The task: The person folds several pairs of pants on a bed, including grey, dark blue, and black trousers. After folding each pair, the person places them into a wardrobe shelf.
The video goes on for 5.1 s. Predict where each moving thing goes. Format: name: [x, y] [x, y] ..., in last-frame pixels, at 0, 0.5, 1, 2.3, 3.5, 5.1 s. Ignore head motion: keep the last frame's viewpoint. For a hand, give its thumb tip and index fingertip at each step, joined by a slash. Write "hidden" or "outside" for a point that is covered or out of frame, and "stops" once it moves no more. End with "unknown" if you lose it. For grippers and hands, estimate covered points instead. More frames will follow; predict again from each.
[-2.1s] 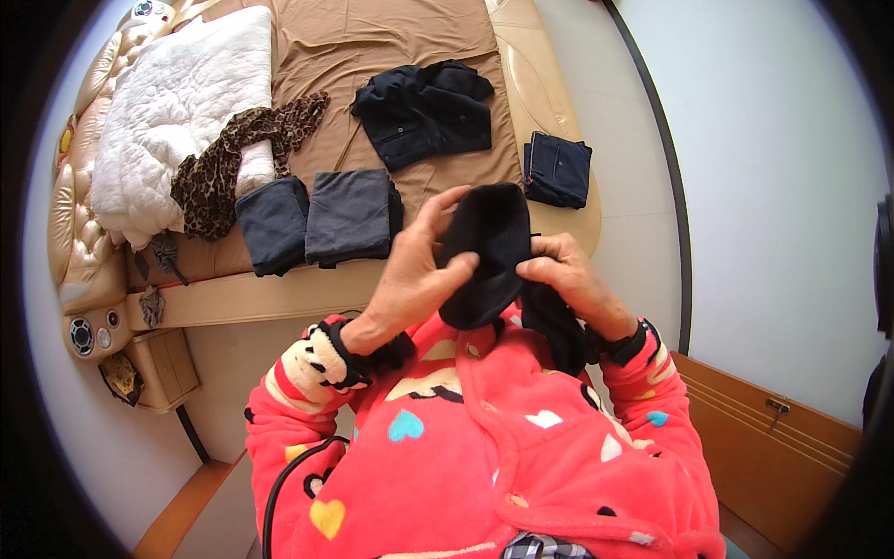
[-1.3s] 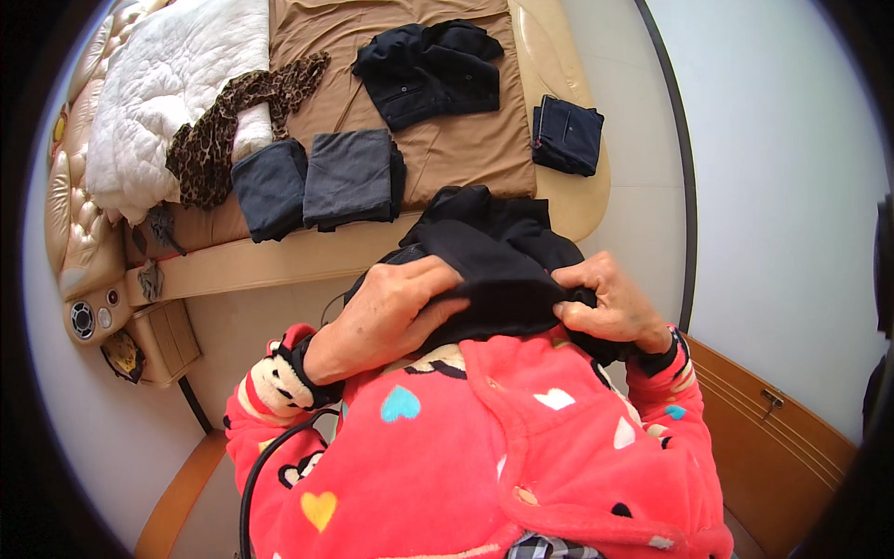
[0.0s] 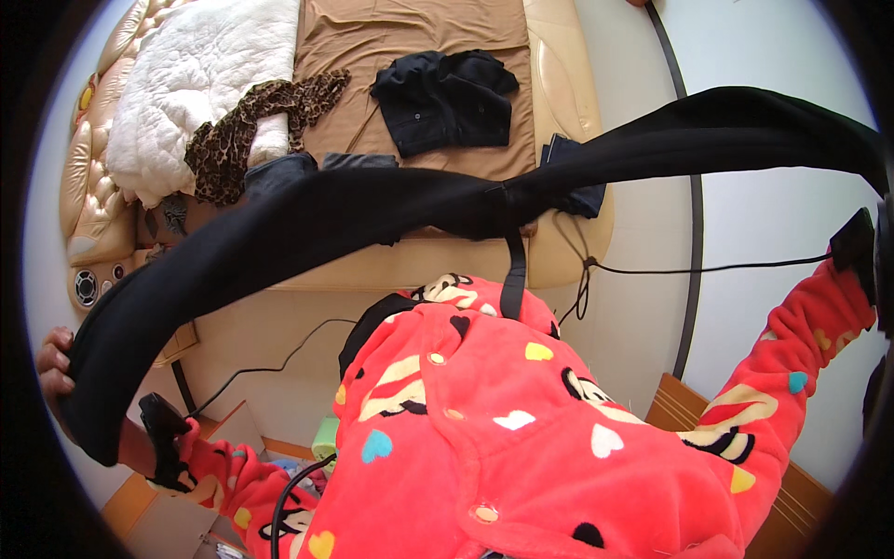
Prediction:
black trousers: [482, 207] [480, 208] [487, 304] [406, 127] [433, 327] [605, 241]
left hand: [88, 383]/[74, 375] [78, 270]/[66, 243] unknown

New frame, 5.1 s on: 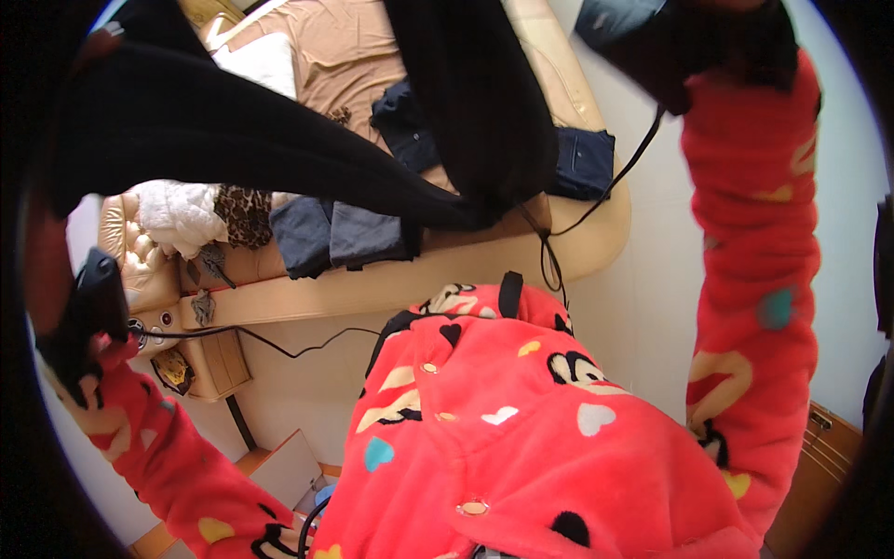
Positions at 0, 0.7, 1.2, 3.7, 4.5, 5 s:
black trousers: [468, 175] [284, 204] [381, 264] [594, 269] [635, 267] [586, 211]
right hand: outside [323, 20]/outside [427, 274]/[413, 248] unknown

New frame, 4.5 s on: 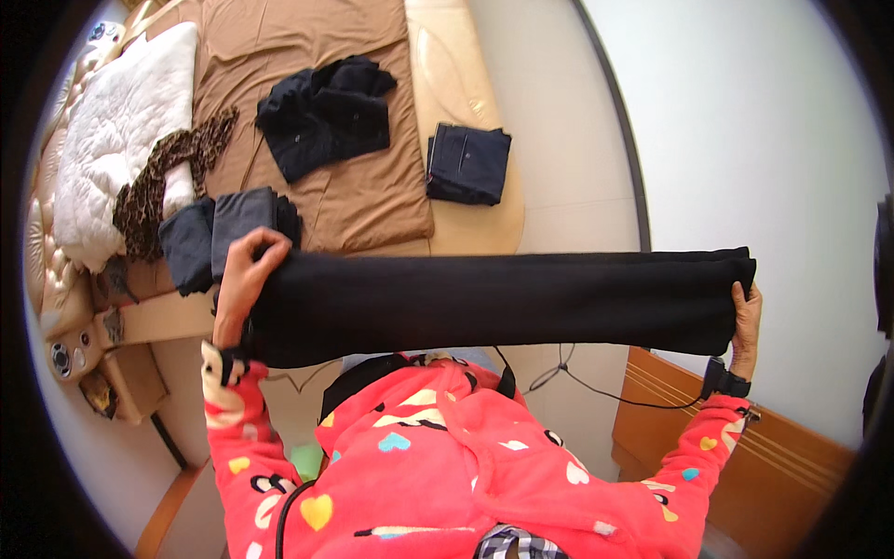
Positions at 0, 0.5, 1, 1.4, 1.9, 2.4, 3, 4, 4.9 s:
black trousers: [496, 300] [468, 218] [446, 223] [446, 222] [384, 218] [396, 222] [401, 221] [396, 216] [389, 216]
left hand: [288, 248]/[289, 244] [357, 230]/[346, 217] [339, 254]/[336, 269] [362, 234]/[354, 241] [378, 232]/[371, 229] [363, 224]/[357, 229] [361, 220]/[357, 219] [354, 215]/[345, 210] [353, 227]/[355, 231]
right hand: [734, 282]/[728, 270] [633, 237]/[635, 238] [635, 238]/[638, 239] [563, 225]/[572, 205] [411, 203]/[415, 197] [408, 194]/[425, 175] [414, 181]/[420, 179] [429, 177]/[432, 173] [400, 228]/[402, 220]

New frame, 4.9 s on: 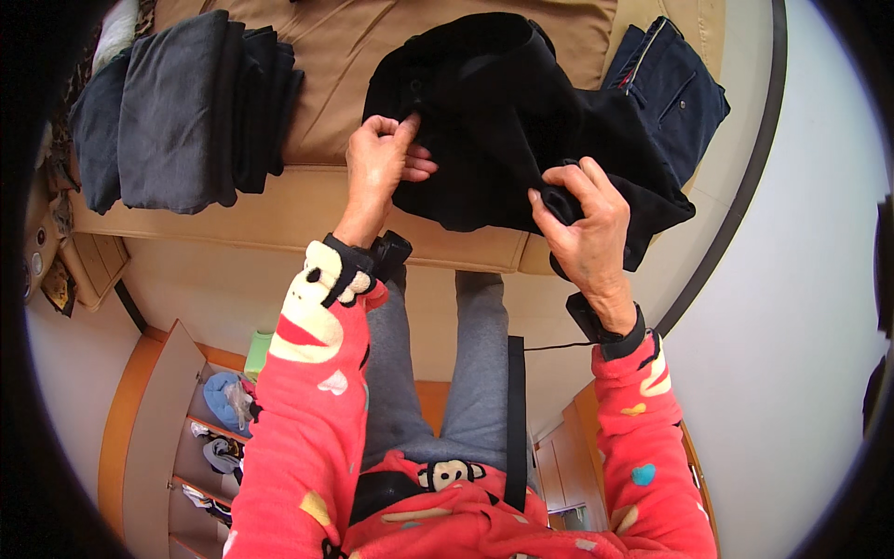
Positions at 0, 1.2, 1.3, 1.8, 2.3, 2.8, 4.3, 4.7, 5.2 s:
black trousers: [510, 140] [531, 148] [531, 148] [576, 176] [589, 199] [576, 215] [702, 257] [644, 225] [591, 199]
left hand: [415, 122]/[414, 125] [452, 145]/[425, 123] [430, 185]/[417, 143] [352, 161]/[353, 162] [343, 179]/[343, 160] [282, 192]/[266, 177] [736, 319]/[741, 311] [731, 323]/[745, 305] [583, 199]/[601, 231]
right hand: [540, 195]/[551, 183] [489, 232]/[480, 208] [511, 246]/[501, 221] [744, 314]/[753, 300] [769, 341]/[769, 339] [748, 281]/[740, 286] [724, 354]/[742, 317] [735, 331]/[740, 314] [610, 257]/[633, 235]

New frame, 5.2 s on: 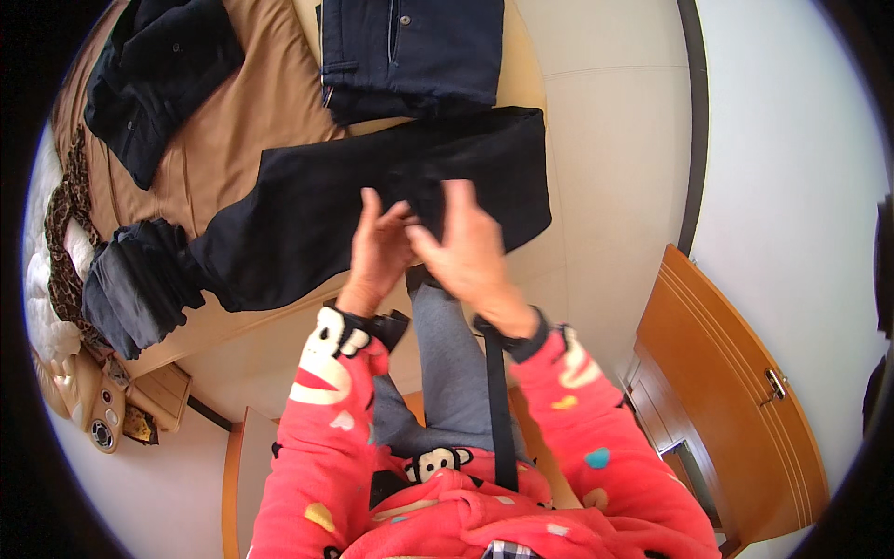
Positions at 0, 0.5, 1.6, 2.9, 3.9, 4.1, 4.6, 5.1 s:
black trousers: [370, 189] [363, 204] [338, 211] [345, 211] [365, 200] [354, 205] [372, 206] [353, 204]
left hand: [366, 193]/[424, 201] [351, 185]/[354, 189] [392, 176]/[369, 166] [319, 196]/[299, 193] [513, 231]/[496, 194] [420, 189]/[383, 158] [447, 178]/[428, 175] [450, 189]/[444, 184]
right hand: [422, 228]/[447, 189] [532, 204]/[547, 200] [509, 199]/[530, 187] [494, 194]/[505, 186] [548, 223]/[533, 202] [528, 217]/[524, 206] [557, 211]/[543, 201] [535, 196]/[550, 175]

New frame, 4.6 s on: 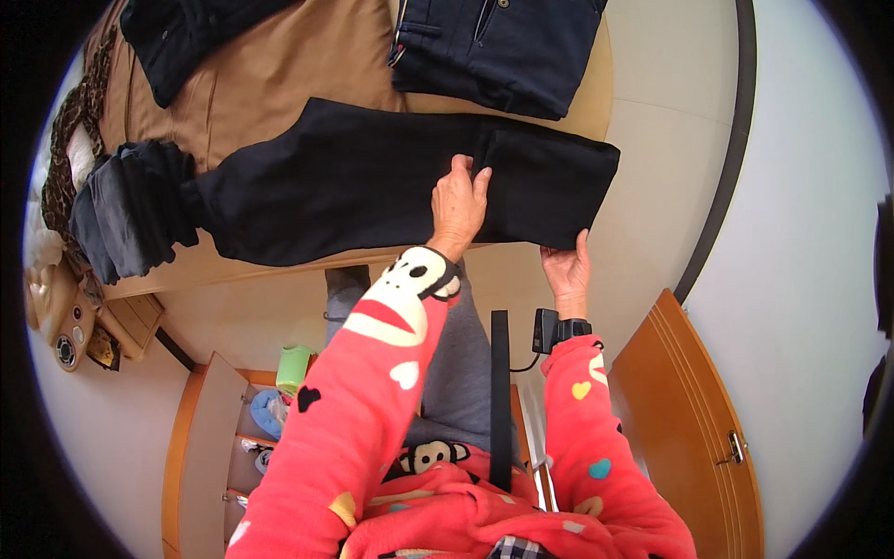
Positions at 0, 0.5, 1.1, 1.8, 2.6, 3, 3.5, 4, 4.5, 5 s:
black trousers: [405, 182] [386, 174] [318, 189] [308, 195] [403, 171] [400, 189] [401, 188] [396, 195] [518, 13] [510, 4]
left hand: [493, 174]/[474, 166] [492, 185]/[486, 178] [266, 256]/[264, 246] [233, 228]/[236, 212] [471, 208]/[461, 177] [390, 188]/[395, 127] [410, 180]/[422, 131] [363, 212]/[344, 185] [476, 40]/outside [452, 89]/[462, 35]
right hand: [587, 234]/[574, 221] [574, 216]/[591, 198] [345, 225]/[341, 200] [338, 171]/[321, 126] [491, 194]/[492, 180] [459, 163]/[512, 122] [457, 155]/[496, 149] [440, 213]/[492, 158] [569, 31]/[619, 18] [513, 12]/outside

